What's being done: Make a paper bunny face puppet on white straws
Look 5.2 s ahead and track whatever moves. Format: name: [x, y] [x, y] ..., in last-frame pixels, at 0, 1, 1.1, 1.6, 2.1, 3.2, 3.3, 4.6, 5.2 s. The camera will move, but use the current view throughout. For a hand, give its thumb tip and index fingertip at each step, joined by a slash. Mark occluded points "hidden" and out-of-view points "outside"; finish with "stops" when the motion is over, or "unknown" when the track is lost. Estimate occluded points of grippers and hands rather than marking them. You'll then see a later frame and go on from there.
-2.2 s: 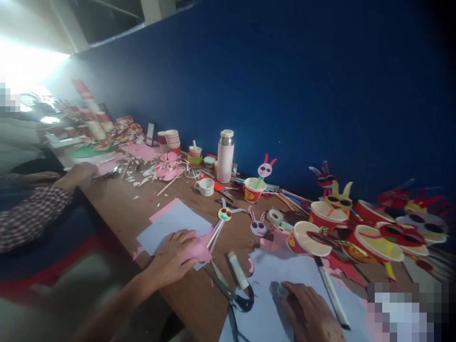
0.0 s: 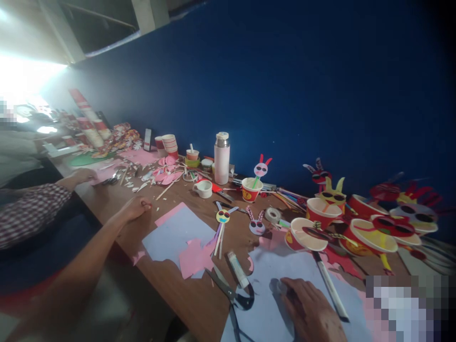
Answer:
small red paper cutout: hidden [203, 218] [233, 237] [268, 262] [293, 290] [297, 288] [298, 288] [250, 227] [259, 237]
clear round plastic cap: [278, 287] [278, 287] [278, 287] [278, 287] hidden hidden hidden [280, 288] [267, 262]
left hand: [155, 200]/[153, 196] [200, 214]/[200, 217] [231, 230]/[230, 236] [269, 255]/[265, 261] [293, 286]/[284, 294] [299, 280]/[289, 287] [300, 285]/[290, 288] [252, 228]/[245, 225] [258, 236]/[252, 233]
right hand: [285, 296]/[282, 283] [287, 293]/[282, 284] [287, 294]/[282, 285] [287, 296]/[282, 282] [293, 293]/[293, 303] [308, 286]/[303, 298] [307, 284]/[302, 299] [288, 300]/[285, 283] [288, 277]/[283, 261]

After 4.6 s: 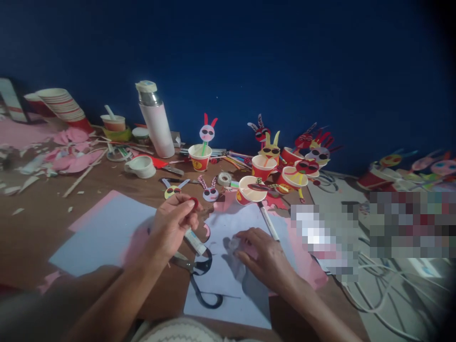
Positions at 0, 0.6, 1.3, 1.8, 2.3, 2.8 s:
small red paper cutout: [195, 203] [207, 209] [208, 209] [190, 199] [180, 196] [202, 211]
white glue stick: [195, 242] [195, 242] [195, 242] [195, 242] [188, 245] [210, 244]
clear round plastic cap: [232, 245] [220, 227] stops
left hand: [196, 204]/[190, 202] [205, 209]/[200, 207] [210, 211]/[207, 201] [190, 199]/[185, 196] [186, 197]/[181, 195] [204, 208]/[199, 205]
right hand: [239, 252]/[236, 239] [239, 232]/[234, 220] [247, 262]/[243, 259] [246, 248]/[241, 246] [196, 254]/[199, 246] [216, 256]/[216, 256]

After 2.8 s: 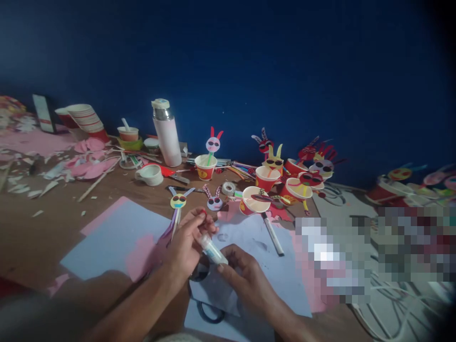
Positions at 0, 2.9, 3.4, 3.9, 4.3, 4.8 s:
small red paper cutout: [207, 219] [211, 222] [211, 222] [214, 224] [215, 220] [226, 230]
white glue stick: [214, 252] [200, 261] [201, 263] [207, 261] [245, 247] [268, 250]
left hand: [209, 216]/[204, 213] [213, 221]/[211, 219] [213, 220]/[212, 219] [214, 221]/[214, 220] [218, 216]/[216, 213] [230, 230]/[231, 226]

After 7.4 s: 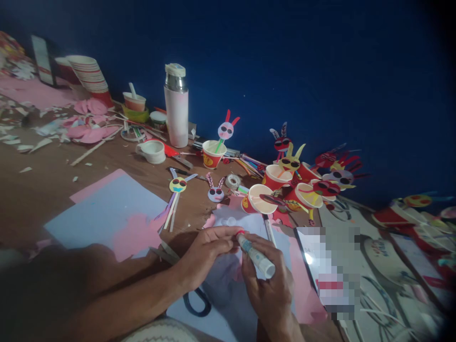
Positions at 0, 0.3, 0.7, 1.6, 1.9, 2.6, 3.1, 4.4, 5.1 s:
left hand: [237, 243]/[246, 231] [238, 247]/[247, 233] [237, 252]/[250, 234] [241, 251]/[253, 234] [240, 252]/[252, 233] [241, 252]/[250, 236] [240, 250]/[249, 234] [239, 247]/[247, 231] [240, 252]/[249, 236]
right hand: [249, 258]/[250, 244] [252, 256]/[256, 242] [252, 257]/[257, 246] [255, 256]/[261, 244] [251, 259]/[254, 246] [255, 255]/[261, 242] [250, 255]/[253, 243] [251, 254]/[255, 241] [249, 258]/[253, 245]

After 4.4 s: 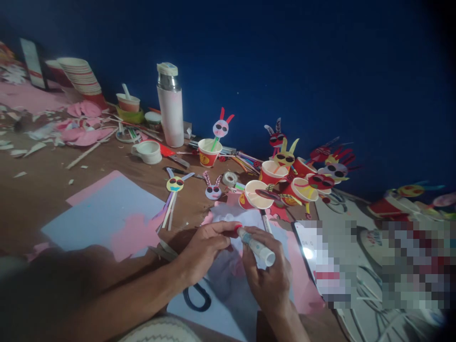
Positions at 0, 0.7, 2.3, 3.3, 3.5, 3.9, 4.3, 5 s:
small red paper cutout: [238, 229] [236, 232] hidden [232, 245] [232, 247] [234, 249] [232, 249] [231, 239]
white glue stick: [256, 247] [253, 249] [225, 227] [228, 229] [230, 234] [230, 232] [227, 229] [218, 224]
left hand: [235, 242]/[244, 226] [237, 246]/[246, 230] [234, 240]/[240, 239] [231, 241]/[237, 249] [231, 244]/[238, 251] [231, 241]/[240, 251] [231, 241]/[237, 250] [233, 238]/[226, 232]
right hand: [247, 248]/[251, 235] [246, 252]/[249, 239] [253, 229]/[229, 251] [236, 242]/[228, 250] [244, 232]/[225, 254] [242, 236]/[224, 260] [244, 237]/[223, 263] [233, 248]/[227, 244]

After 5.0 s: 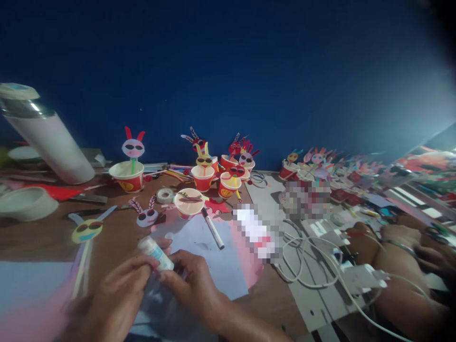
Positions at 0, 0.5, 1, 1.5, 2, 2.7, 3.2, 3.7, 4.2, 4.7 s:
small red paper cutout: [156, 269] [90, 305] outside [98, 329] [137, 329] [162, 273] [157, 240] [160, 212] hidden hidden
white glue stick: [156, 255] [163, 247] [126, 243] [122, 240] [122, 240] [122, 240] [122, 240] hidden hidden hidden
left hand: [156, 267]/[151, 263] [83, 300]/[93, 299] outside/[31, 335] [99, 318]/[116, 291] [144, 312]/[154, 288] [159, 279]/[158, 279] [154, 242]/[154, 243] [160, 213]/[162, 212] [162, 211]/[164, 211] [167, 209]/[165, 209]
right hand: [161, 277]/[161, 274] [160, 261]/[161, 264] [118, 257]/[130, 255] [136, 302]/[117, 306] [150, 319]/[141, 325] [165, 272]/[170, 275] [174, 262]/[176, 262] [195, 240]/[196, 244] stops

